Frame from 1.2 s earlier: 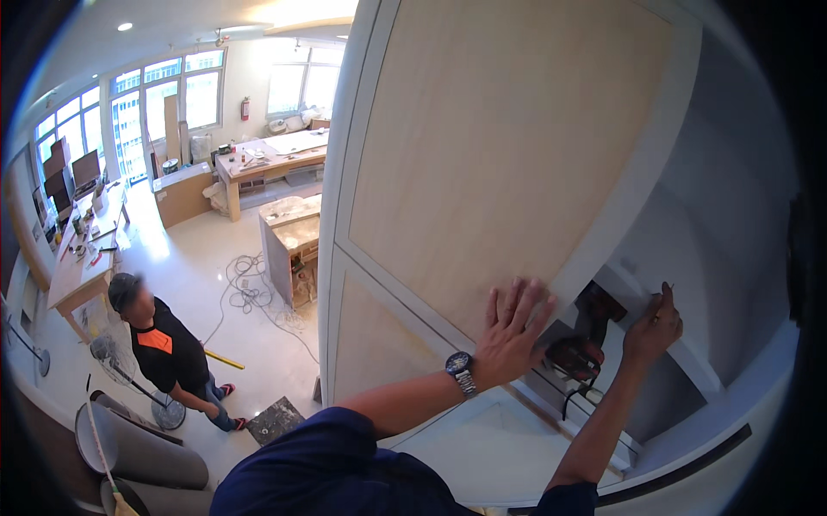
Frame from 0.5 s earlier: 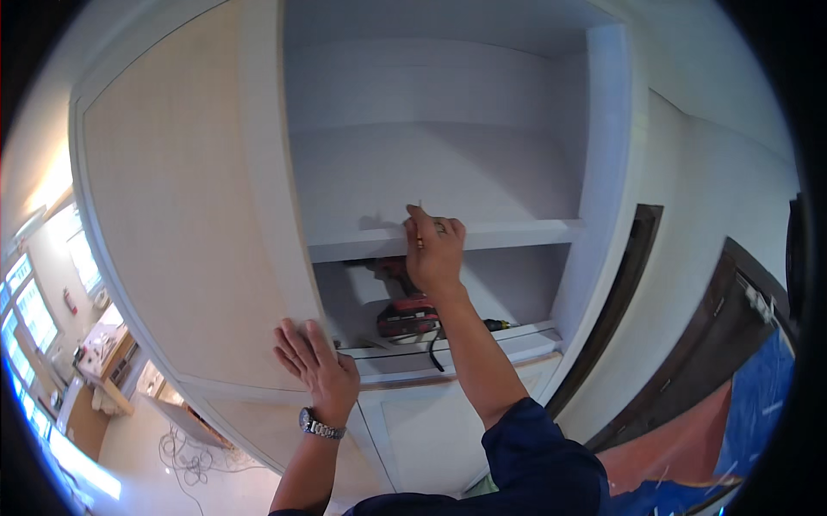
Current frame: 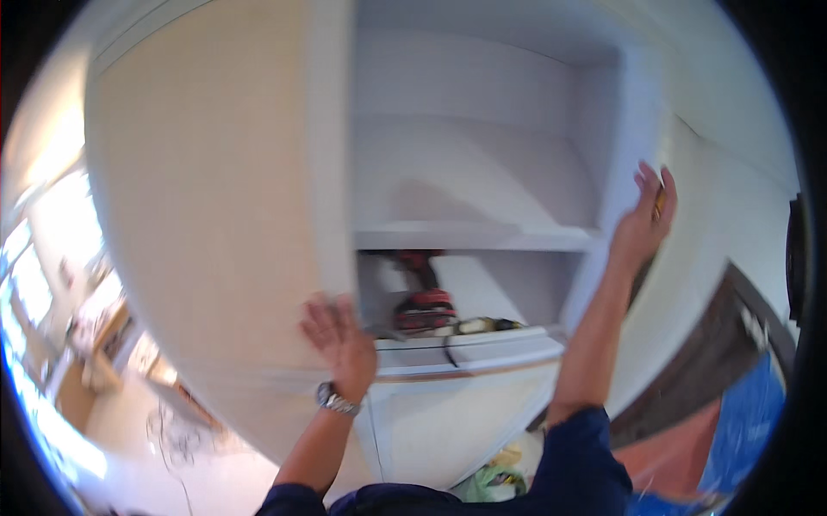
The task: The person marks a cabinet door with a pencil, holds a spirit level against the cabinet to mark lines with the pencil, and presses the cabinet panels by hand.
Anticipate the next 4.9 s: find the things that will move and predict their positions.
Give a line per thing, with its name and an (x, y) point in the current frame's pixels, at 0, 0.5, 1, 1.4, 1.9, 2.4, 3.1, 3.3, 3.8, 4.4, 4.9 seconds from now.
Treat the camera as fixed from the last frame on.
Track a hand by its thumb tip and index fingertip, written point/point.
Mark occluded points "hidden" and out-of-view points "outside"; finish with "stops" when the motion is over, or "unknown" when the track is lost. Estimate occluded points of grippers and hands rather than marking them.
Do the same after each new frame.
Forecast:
yellow pencil: (659, 203) (482, 223) (484, 233) (484, 239) (489, 234) (485, 231) (455, 251) (410, 293) hidden hidden outside
left hand: (360, 335)/(339, 298) (373, 332)/(368, 297) (379, 354)/(371, 338) (377, 368)/(364, 367) (379, 371)/(363, 364) (453, 295)/(445, 262) (444, 286)/(445, 265) (396, 313)/(396, 297) outside (169, 454)/(154, 433) outside
right hand: (653, 181)/(660, 169) (469, 210)/(474, 200) (471, 218)/(474, 205) (473, 225)/(475, 207) (480, 222)/(484, 203) (474, 215)/(473, 196) (477, 222)/(480, 195) (481, 225)/(482, 198) (485, 231)/(483, 206) (493, 217)/(489, 208) (481, 219)/(480, 202)

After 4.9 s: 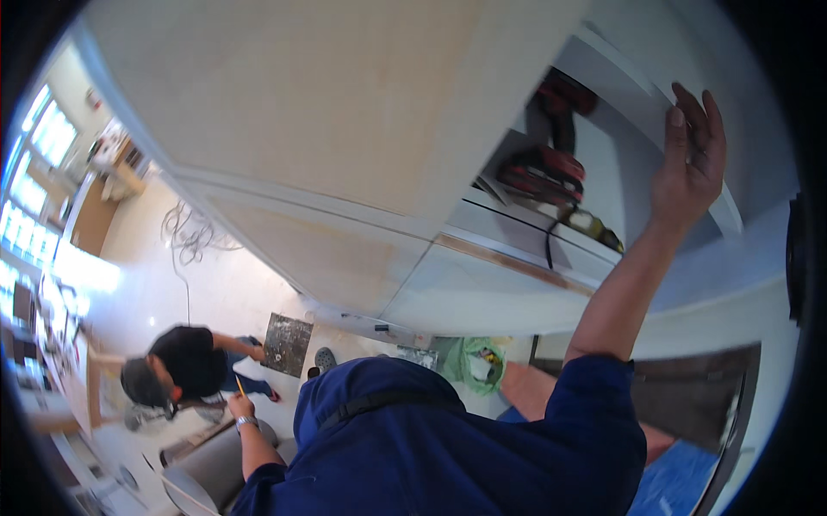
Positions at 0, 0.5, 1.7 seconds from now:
right hand: (698, 119)/(698, 95) (613, 219)/(615, 214) (624, 240)/(634, 216)

